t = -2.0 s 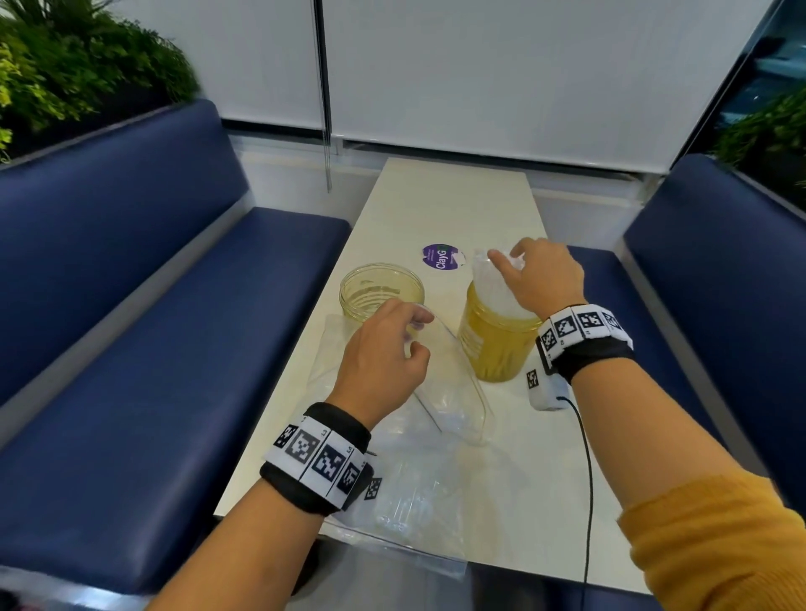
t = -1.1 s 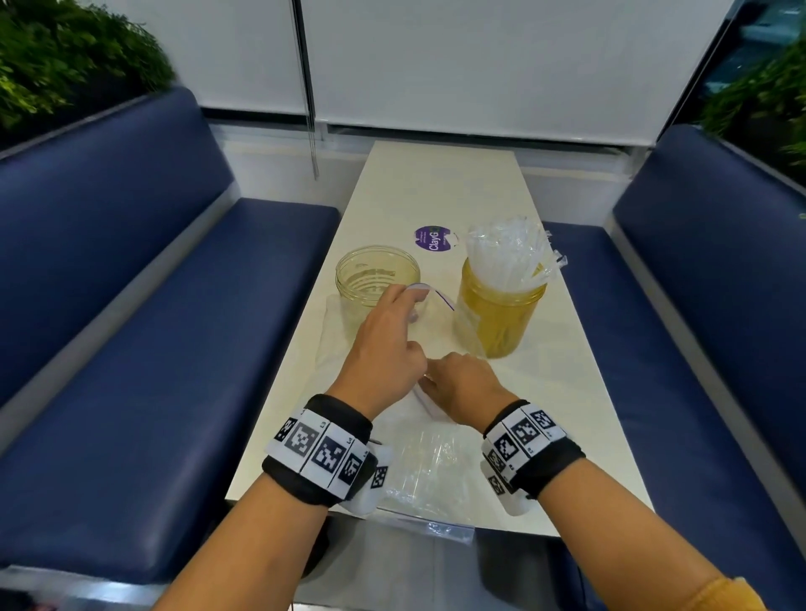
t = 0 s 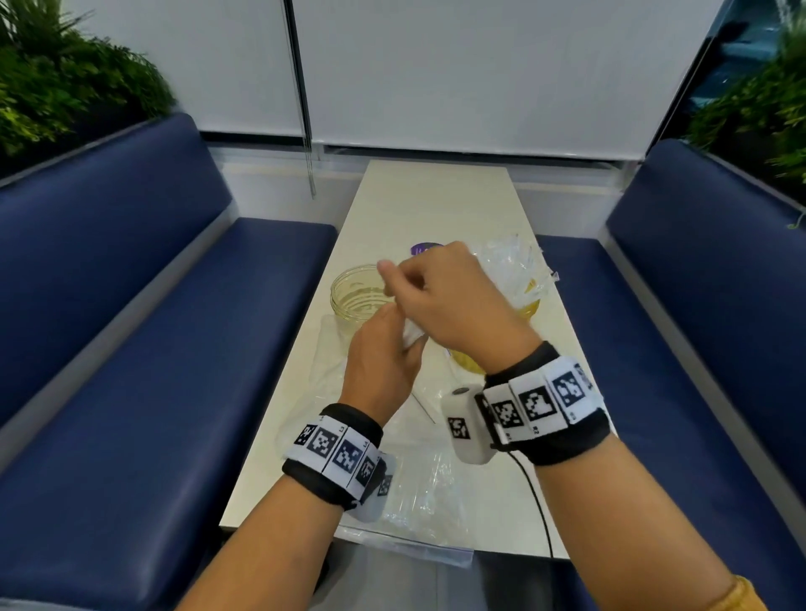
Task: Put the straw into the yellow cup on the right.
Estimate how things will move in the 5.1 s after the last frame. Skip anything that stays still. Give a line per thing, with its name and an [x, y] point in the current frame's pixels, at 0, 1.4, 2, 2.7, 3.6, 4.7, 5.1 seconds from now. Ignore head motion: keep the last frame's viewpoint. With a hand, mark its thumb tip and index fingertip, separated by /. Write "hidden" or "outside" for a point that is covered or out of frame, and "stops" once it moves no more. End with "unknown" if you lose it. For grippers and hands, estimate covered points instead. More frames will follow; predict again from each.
clear zip bag with dark seal: [426, 393] [428, 384] [431, 384] [431, 393] [435, 414] [426, 389] [430, 384]
bunch of wrapped clear straws: [413, 333] [510, 237] [488, 274] hidden hidden hidden hidden
bunch of wrapped clear straws: hidden hidden hidden hidden [424, 349] [423, 281] [563, 119]
left hand: [422, 331]/[417, 321] [429, 335]/[418, 314] [436, 332]/[426, 312] [411, 357]/[422, 300] [441, 389]/[427, 328] [420, 321]/[412, 323] [420, 336]/[411, 314]
right hand: [383, 258]/[397, 301] [508, 171]/[521, 189] [496, 228]/[505, 223] [418, 361]/[420, 368] [441, 349]/[433, 332] [409, 242]/[414, 280] [572, 40]/[563, 97]

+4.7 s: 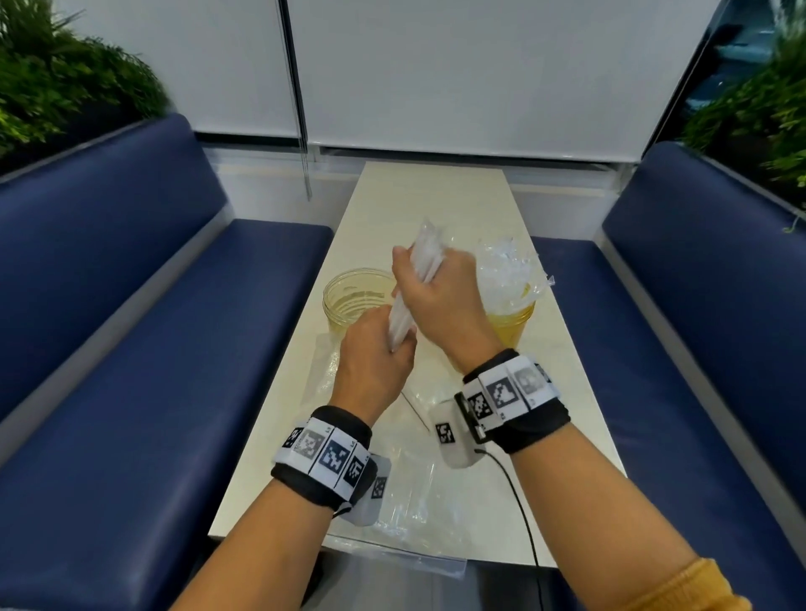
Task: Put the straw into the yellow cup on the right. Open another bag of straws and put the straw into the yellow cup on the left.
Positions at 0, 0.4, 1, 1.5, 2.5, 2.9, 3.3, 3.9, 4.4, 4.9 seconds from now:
clear zip bag with dark seal: [418, 397] [423, 390] [430, 388] [427, 383] [435, 381] [435, 391] [460, 416] [489, 446] [451, 478] [451, 478]
clear zip bag of straws with blue seal: [413, 498] [413, 498] [413, 498] [413, 498] [413, 498] [413, 498] [413, 498] [413, 498] [366, 464] [308, 401]
bunch of wrapped clear straws: [414, 287] [556, 123] [496, 255] [473, 271] hidden hidden hidden hidden hidden hidden
left hand: [412, 328]/[404, 329] [413, 343]/[404, 320] [420, 341]/[413, 322] [413, 336]/[410, 316] [404, 340]/[414, 314] [393, 364]/[412, 308] [449, 350]/[477, 334] [343, 427]/[310, 421] [315, 401]/[303, 413] [283, 315]/[266, 338]
right hand: [400, 248]/[405, 287] [564, 44]/[556, 101] [476, 220]/[503, 224] [470, 238]/[477, 256] [500, 239]/[499, 254] [481, 239]/[485, 228] [495, 324]/[477, 325] [608, 410]/[586, 364] [443, 433]/[454, 400] [447, 435]/[449, 404]

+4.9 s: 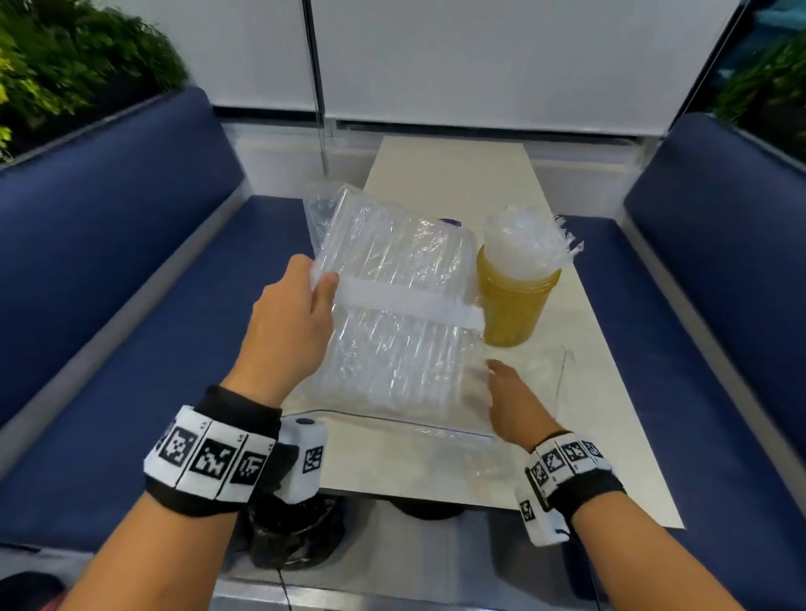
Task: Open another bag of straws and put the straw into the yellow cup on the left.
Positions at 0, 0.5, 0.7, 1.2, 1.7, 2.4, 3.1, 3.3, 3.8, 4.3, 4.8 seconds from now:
clear zip bag of straws with blue seal: [397, 312] [452, 295] [466, 271] [481, 297] [454, 374] [436, 381] [441, 361] [445, 365] [444, 372] [425, 381] [423, 391]
left hand: [331, 269]/[315, 290] [399, 300]/[367, 267] [487, 388]/[446, 298] [446, 274]/[438, 278] [454, 314]/[455, 321] [431, 314]/[426, 331] [388, 313]/[410, 295] [350, 302]/[383, 305] [368, 317]/[405, 297] [387, 325]/[395, 301] [453, 336]/[400, 298]
right hand: [474, 394]/[475, 367] [516, 328]/[520, 263] [520, 298]/[531, 233] [559, 225]/[523, 241] [465, 311]/[483, 305] [447, 310]/[457, 333] [521, 317]/[497, 296] [554, 323]/[522, 293] [533, 299]/[522, 290] [411, 317]/[428, 322] [399, 277]/[420, 272]

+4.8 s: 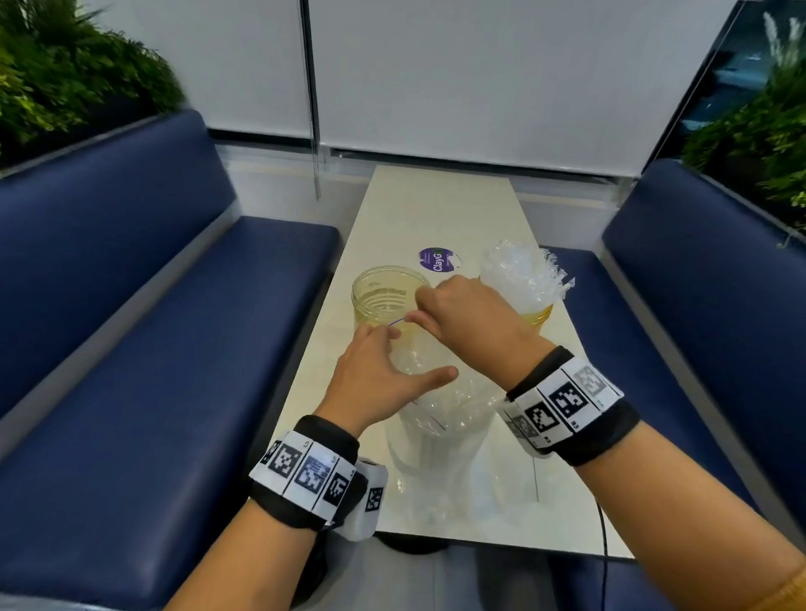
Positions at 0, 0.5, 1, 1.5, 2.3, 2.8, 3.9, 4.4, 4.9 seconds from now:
clear zip bag of straws with blue seal: [438, 428] [435, 440] [421, 439] [407, 440] [367, 419] [395, 409] [356, 429] [364, 427] [365, 429]
bunch of wrapped clear straws: hidden [386, 306] [383, 319] [374, 293] [384, 274] [387, 280] stops
left hand: [459, 370]/[403, 330] [431, 340]/[413, 337] [404, 338]/[405, 338] [417, 351]/[385, 349] [326, 370]/[325, 352] [352, 365]/[370, 330] [337, 355]/[351, 307] [362, 359]/[366, 321] [395, 376]/[371, 321]
right hand: [406, 311]/[425, 305] [345, 295]/[378, 303] [343, 346]/[370, 302] [358, 254]/[389, 272] [382, 249]/[406, 264] [396, 269]/[431, 288] [340, 360]/[355, 374] [371, 367]/[382, 362] [382, 351]/[391, 348]

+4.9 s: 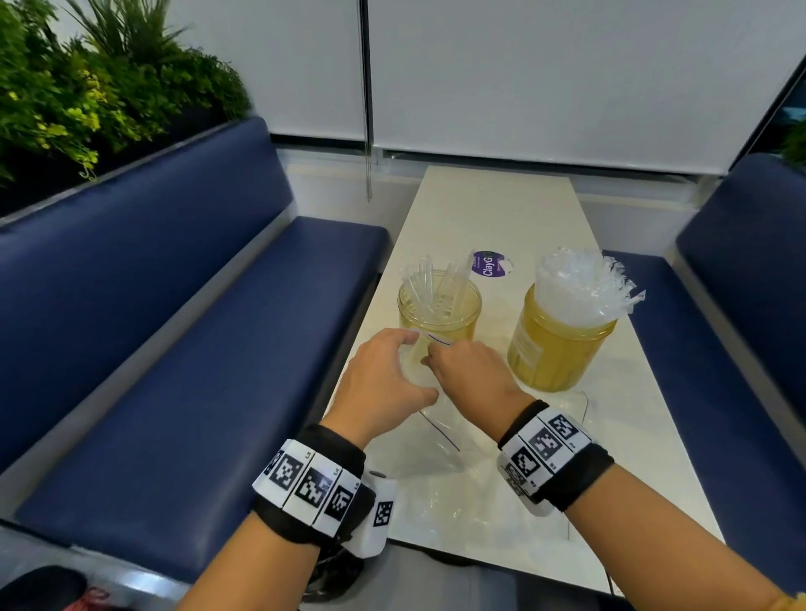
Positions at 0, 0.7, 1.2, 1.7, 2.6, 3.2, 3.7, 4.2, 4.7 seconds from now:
clear zip bag of straws with blue seal: [405, 441] [418, 449] [388, 433] [367, 423] [372, 436] [384, 451] [373, 442] [344, 427] [348, 430]
bunch of wrapped clear straws: hidden [422, 344] [424, 291] [445, 285] hidden hidden hidden hidden hidden
bunch of wrapped clear straws: hidden hidden hidden hidden hidden hidden hidden [410, 359] [395, 350]
left hand: [439, 389]/[417, 329] [422, 348]/[414, 360] [409, 360]/[386, 345] [362, 362]/[363, 327] [388, 375]/[408, 323] [401, 382]/[404, 332] [452, 409]/[412, 332] [414, 367]/[401, 362] [405, 359]/[390, 366]
right hand: [427, 360]/[436, 357] [392, 307]/[418, 321] [430, 210]/[448, 228] [443, 215]/[457, 216] [394, 389]/[408, 376] [405, 380]/[423, 379] [414, 347]/[438, 349] [396, 303]/[414, 332] [386, 285]/[405, 313]

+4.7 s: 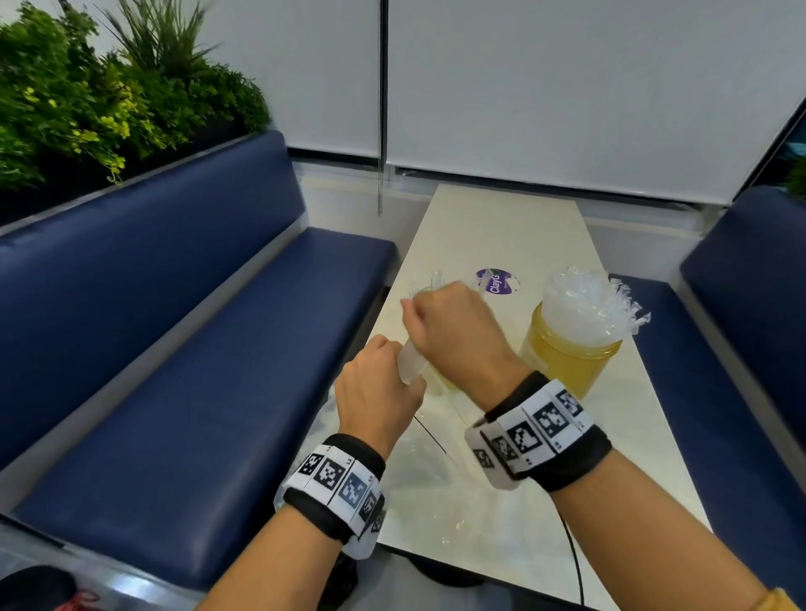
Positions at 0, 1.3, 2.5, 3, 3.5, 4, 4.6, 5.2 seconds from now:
clear zip bag of straws with blue seal: [359, 435] [373, 430] [387, 446] [346, 422] [338, 418] [334, 420] [372, 415] [371, 414]
bunch of wrapped clear straws: [411, 358] [445, 312] hidden hidden hidden hidden hidden hidden
bunch of wrapped clear straws: hidden hidden hidden [422, 373] [419, 347] [414, 315] [454, 281] [440, 310]
left hand: [417, 369]/[402, 374] [379, 367]/[391, 327] [419, 391]/[422, 340] [449, 382]/[424, 352] [411, 340]/[402, 349] [421, 360]/[389, 360] [386, 365]/[386, 336] [379, 358]/[393, 321]
right hand: [403, 295]/[419, 323] [442, 257]/[459, 264] [415, 357]/[425, 368] [418, 334]/[435, 345] [385, 321]/[407, 338] [423, 229]/[441, 260] [471, 198]/[482, 219] [432, 268]/[447, 276]

